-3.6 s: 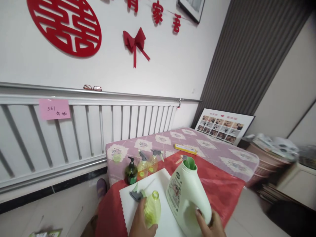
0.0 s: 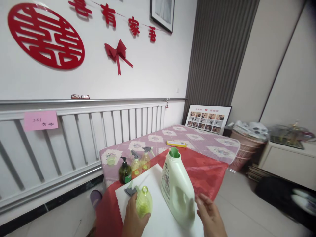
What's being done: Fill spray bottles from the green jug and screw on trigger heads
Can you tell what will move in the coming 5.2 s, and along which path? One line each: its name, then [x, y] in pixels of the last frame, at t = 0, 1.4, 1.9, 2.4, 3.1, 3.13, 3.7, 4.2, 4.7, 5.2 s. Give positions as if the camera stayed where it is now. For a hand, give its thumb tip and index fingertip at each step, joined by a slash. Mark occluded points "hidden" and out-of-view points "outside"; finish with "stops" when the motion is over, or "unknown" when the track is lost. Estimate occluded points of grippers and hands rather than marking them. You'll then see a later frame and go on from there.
large pale green jug: [177, 188] [190, 199] [190, 201] [190, 203] [189, 200] stops
right hand: [197, 197]/[198, 195] [191, 187]/[193, 191] unknown

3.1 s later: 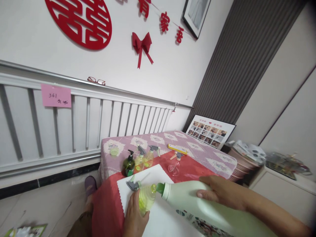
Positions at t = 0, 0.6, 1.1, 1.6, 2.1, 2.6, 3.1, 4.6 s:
right hand: [195, 191]/[204, 195] [195, 190]/[201, 190] stops

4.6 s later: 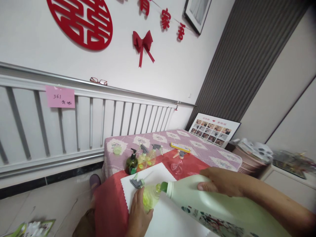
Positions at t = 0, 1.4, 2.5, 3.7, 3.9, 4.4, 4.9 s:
large pale green jug: [213, 204] [215, 206] [216, 206] [180, 183] [184, 179] stops
translucent yellow spray bottle: [151, 196] [151, 197] [150, 197] [147, 196] [142, 195] [139, 194] [145, 195]
grey trigger spray head: [137, 183] [137, 183] [137, 183] [137, 183] [137, 183] [149, 168] [161, 153]
left hand: [148, 209]/[142, 188] [148, 209]/[142, 188] [147, 209]/[141, 188] [147, 208]/[139, 189] [144, 203]/[133, 190] [141, 200]/[129, 188] [145, 206]/[135, 188]
right hand: [197, 185]/[204, 186] [196, 185]/[205, 187] [197, 185]/[204, 186] [192, 194]/[193, 191] [190, 198]/[192, 191] [141, 183]/[139, 177] [159, 159]/[159, 157]

